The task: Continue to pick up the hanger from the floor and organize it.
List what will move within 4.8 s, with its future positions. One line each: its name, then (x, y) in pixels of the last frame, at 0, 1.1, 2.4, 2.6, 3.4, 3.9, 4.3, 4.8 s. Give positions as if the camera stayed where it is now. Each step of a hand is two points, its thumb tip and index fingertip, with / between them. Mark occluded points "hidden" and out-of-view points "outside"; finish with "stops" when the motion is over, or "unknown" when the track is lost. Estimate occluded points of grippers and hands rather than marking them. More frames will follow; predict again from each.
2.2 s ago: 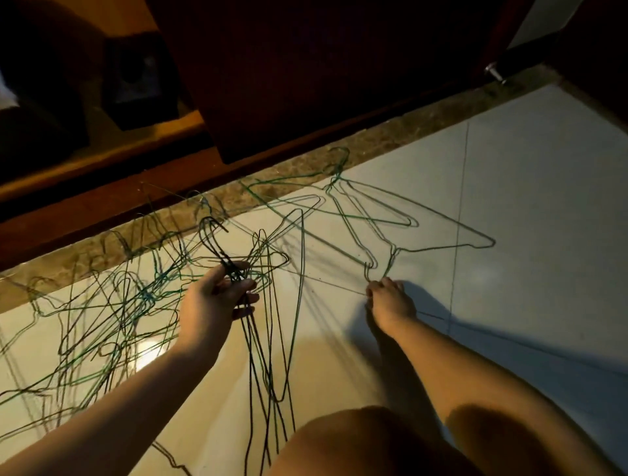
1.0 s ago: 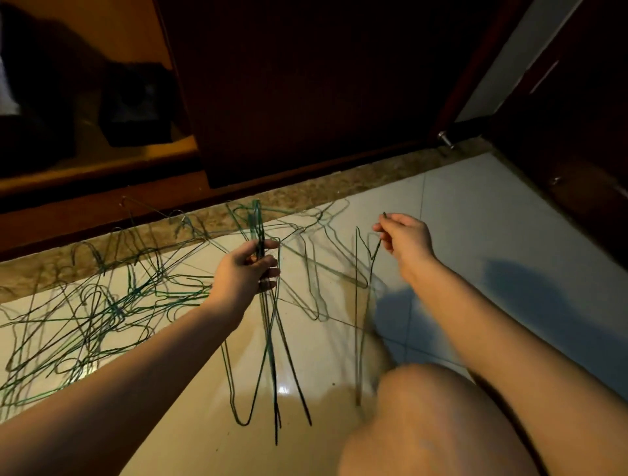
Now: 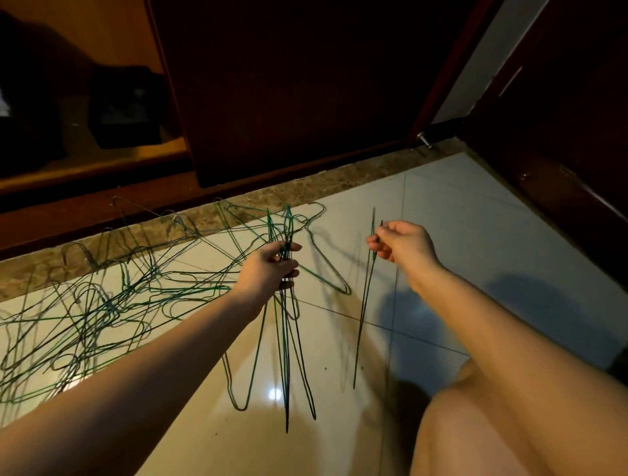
bunch of green wire hangers: (286, 309) (270, 313) (226, 256) (230, 254) (236, 250) (230, 240) (194, 253) (213, 273)
dark green wire hanger: (366, 290) (279, 296) hidden hidden hidden hidden hidden hidden
pair of green wire hangers: (302, 243) (302, 243) (291, 234) (302, 229) (351, 215) (294, 176) (288, 230) (302, 239)
left hand: (293, 260)/(300, 246) (282, 266)/(283, 251) (244, 207)/(250, 204) (241, 205)/(247, 200) (240, 210)/(248, 204) (211, 190)/(217, 186) (178, 202)/(182, 198) (205, 218)/(209, 216)
right hand: (379, 227)/(374, 227) (278, 215)/(273, 218) (321, 252)/(320, 254) (333, 246)/(327, 245) (380, 246)/(375, 245) (351, 217)/(347, 222) (335, 254)/(330, 258) (327, 263)/(327, 267)

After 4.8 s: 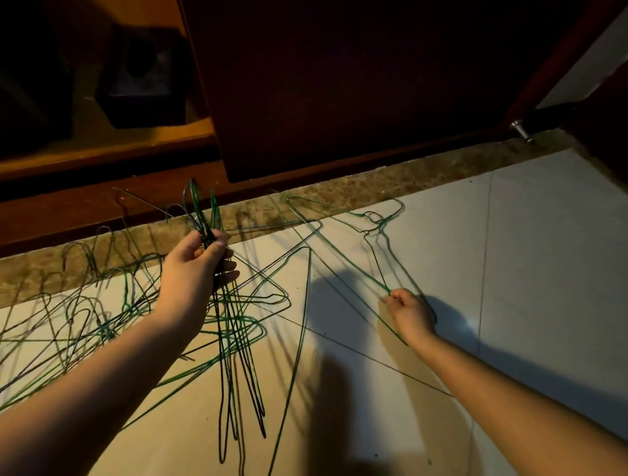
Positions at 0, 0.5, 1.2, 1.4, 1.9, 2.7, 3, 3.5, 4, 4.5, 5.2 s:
bunch of green wire hangers: (228, 319) (290, 312) (302, 316) (303, 318) (303, 312) (325, 316) (323, 315) (315, 317) (312, 284) (299, 274) (52, 355)
pair of green wire hangers: (353, 260) (357, 252) (350, 212) (371, 211) (369, 199) (352, 245) (353, 268) (344, 275) (345, 266) (322, 281) hidden
left hand: (222, 236)/(228, 234) (289, 236)/(294, 233) (340, 260)/(335, 244) (333, 267)/(329, 252) (333, 265)/(332, 251) (349, 261)/(348, 250) (348, 267)/(349, 254) (345, 263)/(350, 252) (317, 220)/(317, 211) (293, 225)/(301, 208) (100, 264)/(118, 248)
right hand: (385, 297)/(385, 304) (371, 295)/(367, 289) (338, 296)/(335, 303) (402, 223)/(407, 202) (398, 184)/(394, 189) (356, 230)/(343, 237) (354, 244)/(340, 241) (340, 242)/(338, 242) (331, 243)/(323, 247) (306, 254)/(310, 273) (173, 262)/(187, 280)

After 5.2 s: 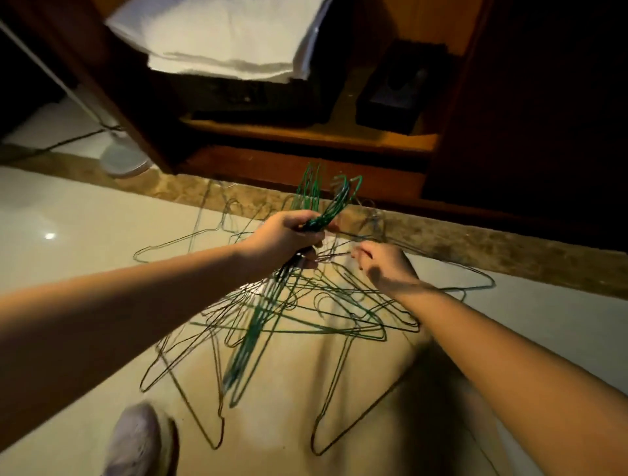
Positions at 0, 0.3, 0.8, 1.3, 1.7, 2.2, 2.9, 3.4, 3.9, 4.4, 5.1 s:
bunch of green wire hangers: (280, 275) (197, 300) (160, 316) (178, 324) (191, 327) (210, 337) (227, 335) (198, 325) (175, 337) (149, 336) (112, 343)
green wire hanger: (373, 358) (373, 358) (373, 358) (373, 358) (373, 358) (406, 368) (414, 371) (405, 299) (185, 346) (161, 355) hidden
left hand: (323, 234)/(338, 230) (235, 266)/(248, 259) (194, 283)/(203, 274) (206, 291)/(219, 283) (219, 295)/(232, 282) (246, 305)/(257, 300) (256, 307)/(270, 297) (233, 278)/(243, 272) (192, 287)/(194, 278) (162, 292)/(163, 275) (135, 296)/(146, 288)
right hand: (353, 248)/(354, 264) (331, 282)/(333, 286) (299, 290)/(307, 285) (310, 308)/(321, 296) (324, 318)/(328, 321) (369, 338)/(374, 325) (383, 320)/(384, 311) (386, 255)/(388, 255) (191, 279)/(189, 280) (163, 291)/(168, 280) (267, 307)/(276, 298)

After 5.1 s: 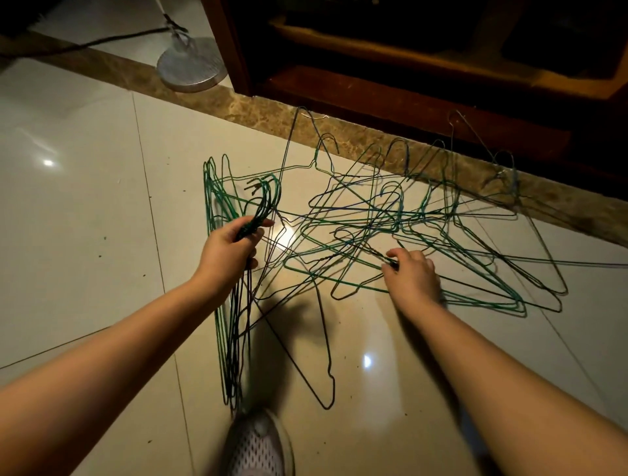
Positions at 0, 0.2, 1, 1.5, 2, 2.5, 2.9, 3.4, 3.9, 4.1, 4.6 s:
bunch of green wire hangers: (234, 280) (218, 281) (213, 295) (220, 296) (225, 295) (218, 277) (219, 290) (280, 289) (268, 289) (255, 289) (247, 290)
dark wire hanger: (291, 304) (291, 304) (305, 309) (300, 313) (307, 313) (321, 303) (276, 309) (296, 288) hidden hidden hidden
left hand: (258, 227)/(274, 219) (246, 232)/(260, 222) (232, 242)/(248, 233) (241, 243)/(256, 237) (245, 240)/(259, 233) (224, 214)/(237, 203) (217, 224)/(233, 215) (287, 234)/(293, 215) (270, 235)/(281, 225) (258, 239)/(268, 229) (249, 237)/(256, 229)
right hand: (385, 262)/(389, 252) (326, 277)/(332, 278) (334, 284)/(331, 288) (328, 292)/(325, 294) (328, 284)/(325, 289) (336, 267)/(335, 272) (296, 272)/(290, 277) (299, 266)/(291, 273) (339, 267)/(338, 258) (353, 263)/(357, 249) (351, 266)/(366, 263)

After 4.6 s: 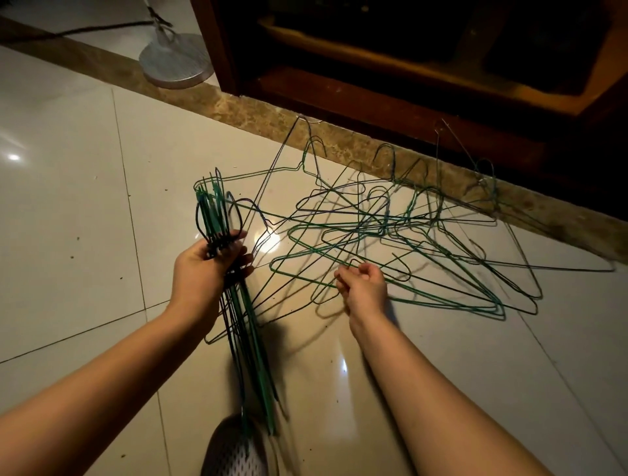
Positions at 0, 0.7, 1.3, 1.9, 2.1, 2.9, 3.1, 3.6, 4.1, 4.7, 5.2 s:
bunch of green wire hangers: (234, 294) (246, 292) (256, 289) (247, 292) (244, 293) (249, 292) (252, 291) (253, 293) (262, 279) (323, 308) (354, 314)
green wire hanger: (339, 250) (339, 278) (376, 275) (344, 277) (340, 277) (352, 274) (353, 274) (369, 267) (372, 256) (351, 293) (376, 316)
left hand: (236, 240)/(245, 231) (249, 236)/(257, 229) (258, 235)/(268, 228) (249, 243)/(262, 235) (247, 244)/(257, 235) (251, 242)/(263, 233) (254, 241)/(265, 233) (256, 241)/(269, 234) (267, 219)/(278, 211) (340, 241)/(355, 233) (375, 260)/(390, 237)
right hand: (339, 270)/(354, 266) (391, 259)/(389, 257) (426, 254)/(425, 250) (387, 261)/(385, 261) (382, 259)/(381, 257) (401, 251)/(399, 249) (398, 261)/(398, 260) (418, 255)/(418, 250) (425, 228)/(421, 228) (361, 245)/(361, 237) (381, 256)/(375, 236)

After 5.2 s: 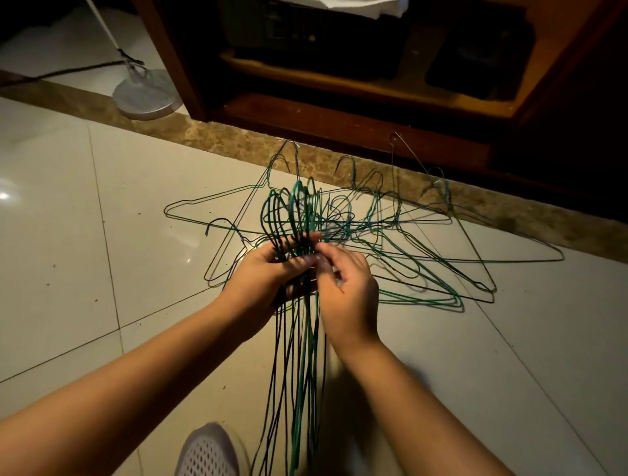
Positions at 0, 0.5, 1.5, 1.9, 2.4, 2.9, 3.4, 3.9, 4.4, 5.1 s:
bunch of green wire hangers: (296, 309) (271, 300) (229, 287) (239, 295) (227, 296) (242, 295) (253, 297) (238, 298) (245, 311) (184, 316)
olive green wire hanger: hidden (347, 253) (347, 253) (338, 260) (349, 265) (365, 270) (396, 278) (333, 292) (245, 317) hidden
left hand: (313, 258)/(325, 237) (281, 251)/(286, 225) (252, 252)/(248, 230) (248, 253)/(253, 240) (235, 251)/(241, 241) (248, 245)/(255, 237) (259, 244)/(267, 234) (245, 242)/(251, 231) (247, 256)/(254, 234) (187, 265)/(189, 249)
right hand: (320, 255)/(316, 238) (400, 281)/(397, 273) (408, 246)/(410, 228) (362, 265)/(369, 249) (385, 212)/(381, 222) (414, 201)/(399, 222) (418, 229)/(408, 246) (359, 229)/(361, 256) (254, 249)/(255, 256) (250, 258)/(254, 246)

